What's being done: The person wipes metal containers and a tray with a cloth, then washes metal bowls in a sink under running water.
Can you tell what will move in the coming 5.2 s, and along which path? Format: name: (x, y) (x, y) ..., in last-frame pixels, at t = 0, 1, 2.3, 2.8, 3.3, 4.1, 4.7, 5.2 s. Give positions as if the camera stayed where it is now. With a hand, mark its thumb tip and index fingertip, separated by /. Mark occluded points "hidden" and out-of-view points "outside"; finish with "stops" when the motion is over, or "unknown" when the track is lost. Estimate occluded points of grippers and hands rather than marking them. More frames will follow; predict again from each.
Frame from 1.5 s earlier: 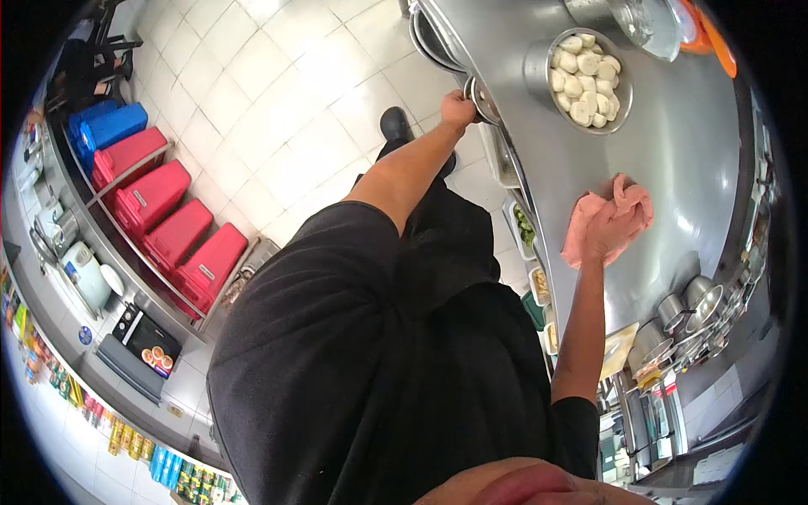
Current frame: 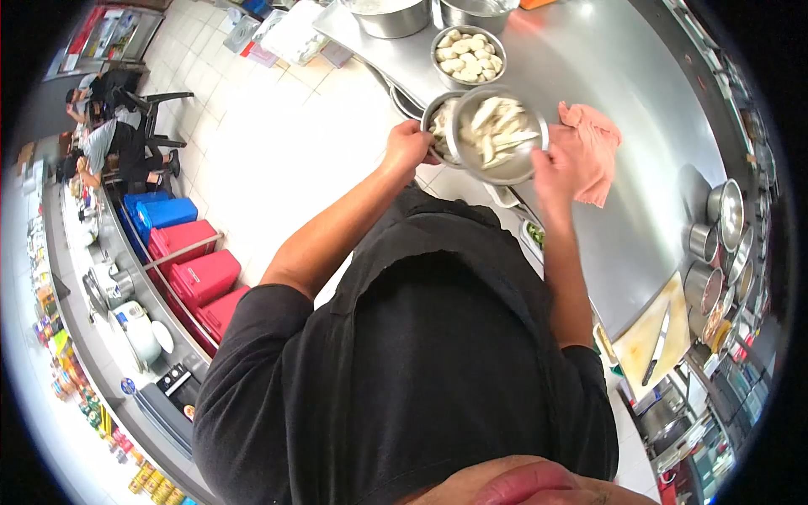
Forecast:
shallow steel bowl: (497, 133) (511, 97) (533, 70) (473, 33) (376, 63) (370, 111) (358, 133) (366, 133)
steel pot of white strips: (444, 128) (532, 116) (532, 116) (532, 116) (526, 112) (483, 37) (469, 38) (472, 47)
left hand: (431, 136)/(433, 138) (481, 97)/(478, 98) (495, 64)/(498, 51) (433, 41)/(425, 45) (353, 87)/(347, 96) (349, 133)/(343, 142) (340, 154)/(334, 161) (346, 153)/(339, 160)
right hand: (536, 150)/(537, 161) (545, 113)/(559, 101) (507, 108)/(508, 97) (515, 104)/(518, 95) (558, 116)/(558, 117) (526, 33)/(521, 43) (507, 37)/(509, 48) (573, 136)/(585, 121)

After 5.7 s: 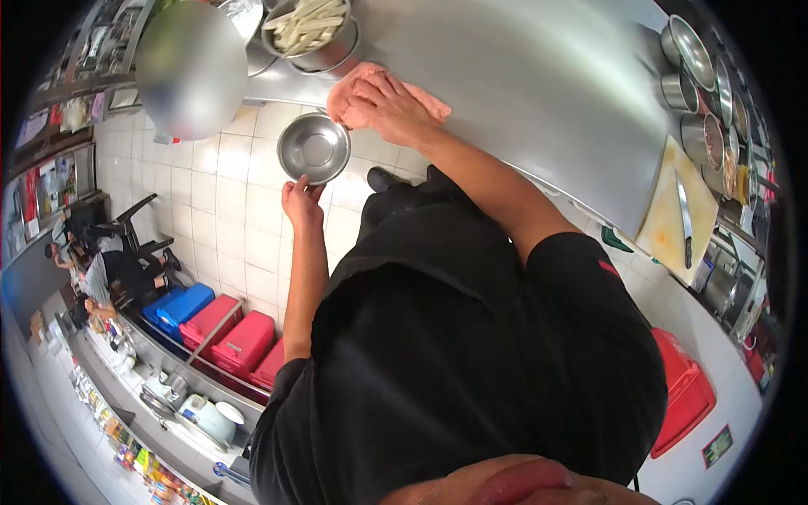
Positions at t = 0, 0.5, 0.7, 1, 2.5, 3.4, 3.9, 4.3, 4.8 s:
pink cloth: (374, 97) (616, 129) (595, 136) (430, 124) (311, 165) (370, 156) (347, 139) (385, 89) (603, 223)
shallow steel bowl: (313, 148) (334, 152) (342, 151) (356, 138) (321, 143) (299, 143) (293, 141) (306, 154) (352, 114)
left hand: (305, 175)/(299, 184) (323, 178)/(319, 188) (328, 177)/(324, 187) (336, 164)/(329, 173) (280, 148)/(292, 145) (255, 149)/(268, 138) (250, 146)/(261, 130) (263, 150)/(278, 135) (339, 109)/(343, 117)
right hand: (379, 115)/(359, 98) (613, 130)/(620, 119) (591, 129)/(600, 113) (445, 120)/(437, 107) (323, 162)/(313, 147) (372, 160)/(365, 151) (346, 118)/(347, 115) (392, 107)/(394, 78) (623, 233)/(633, 223)

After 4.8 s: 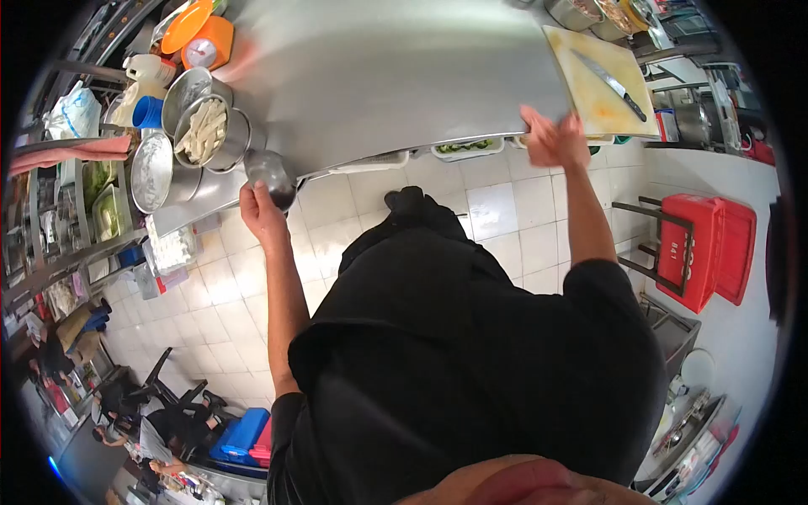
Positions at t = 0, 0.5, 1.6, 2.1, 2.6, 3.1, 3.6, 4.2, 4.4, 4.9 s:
pink cloth: (544, 139) (563, 117) (537, 94) stops
shallow steel bowl: (270, 179) (298, 97) (393, 34) (444, 37) stops
steel pot of brown food: hidden hidden hidden (242, 195) (258, 143) (252, 203) (254, 268) (277, 81) (244, 89) hidden
left hand: (259, 181)/(266, 186) (319, 122)/(318, 106) (350, 305)/(346, 302) (340, 306)/(337, 304) (355, 309)/(351, 307) (349, 302)/(347, 302) (275, 273)/(275, 275) (288, 248)/(291, 248) (304, 256)/(308, 258) (325, 254)/(329, 257)
right hand: (564, 132)/(566, 117) (580, 100)/(583, 100) (371, 90)/(368, 76) (304, 217)/(302, 206) (270, 152)/(269, 129) (275, 199)/(274, 192) (294, 255)/(286, 248) (295, 92)/(302, 79) (289, 119)/(290, 103) (377, 138)/(391, 142)

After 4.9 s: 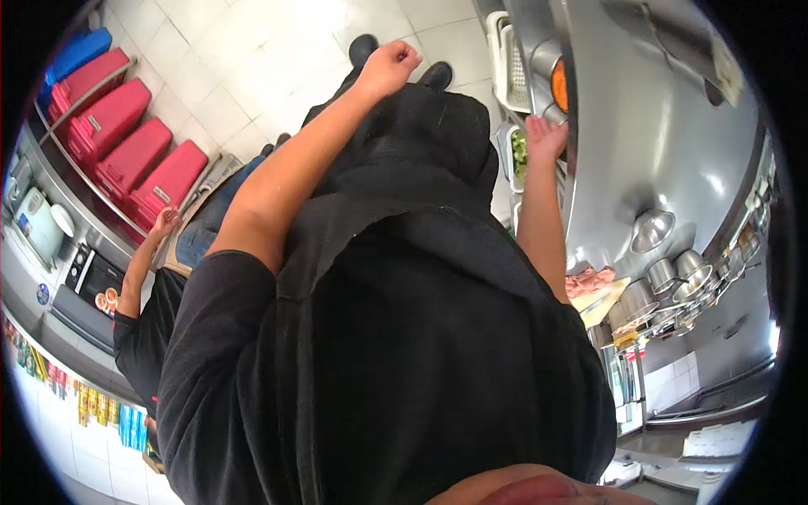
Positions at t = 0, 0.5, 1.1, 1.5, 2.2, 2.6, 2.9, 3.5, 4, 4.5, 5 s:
pink cloth: (588, 280) (588, 280) (588, 280) (588, 280) (588, 280) (588, 280) (588, 280) (588, 280) (588, 282) (588, 283) (591, 242)
steel pot of shredded carrots: (553, 76) (550, 74) (483, 95) (601, 142) (665, 115) stops
steel pot of green vegetables: (559, 130) (559, 130) (559, 130) (559, 130) (559, 130) (561, 128) (540, 114) (685, 220) (703, 175) (693, 180) (693, 180)
left hand: (420, 57)/(412, 60) (394, 58)/(390, 63) (444, 59)/(441, 61) (556, 78)/(557, 77) (417, 50)/(424, 48) (388, 57)/(393, 54) (372, 67)/(376, 63) (351, 48)/(355, 45) (315, 61)/(317, 59) (311, 72)/(311, 70) (324, 94)/(318, 87)
right hand: (568, 121)/(553, 123) (556, 99)/(559, 92) (505, 135)/(505, 128) (603, 184)/(602, 175) (547, 156)/(530, 150) (559, 139)/(554, 135) (535, 134)/(535, 129) (688, 275)/(684, 266) (702, 209)/(696, 205) (600, 285)/(599, 291) (586, 243)/(598, 238)

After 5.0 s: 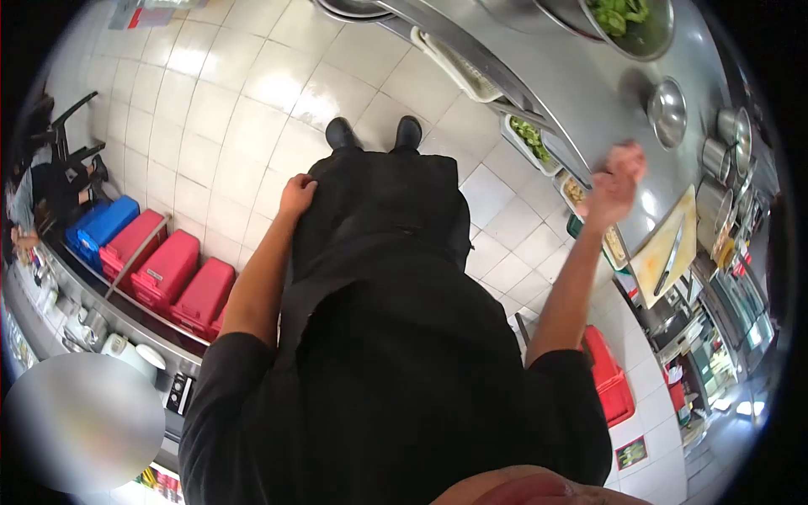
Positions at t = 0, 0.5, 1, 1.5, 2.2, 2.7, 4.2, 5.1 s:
pink cloth: (619, 169) (498, 90) (450, 32) (472, 40) (472, 40) (472, 40) (416, 61) (484, 5)
left hand: (315, 182)/(309, 179) (307, 174)/(300, 168) (297, 177)/(292, 171) (297, 175)/(292, 168) (301, 180)/(295, 177) (301, 181)/(297, 177) (292, 175)/(289, 168) (292, 173)/(292, 166)
right hand: (612, 173)/(620, 159) (527, 82)/(511, 69) (437, 38)/(445, 18) outside/(498, 0) (390, 36)/(391, 29) unknown

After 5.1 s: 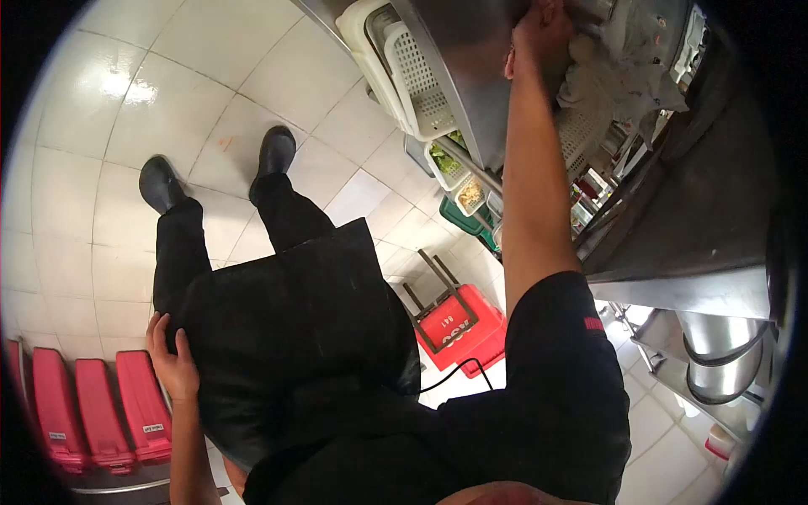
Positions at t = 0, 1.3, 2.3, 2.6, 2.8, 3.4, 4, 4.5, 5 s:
pink cloth: (530, 38) (527, 92) outside outside outside hidden hidden hidden hidden
large metal tray: hidden hidden hidden hidden hidden (55, 202) (56, 213) (70, 209) (70, 219)
right hand: outside (553, 63)/(556, 51) outside outside outside unknown

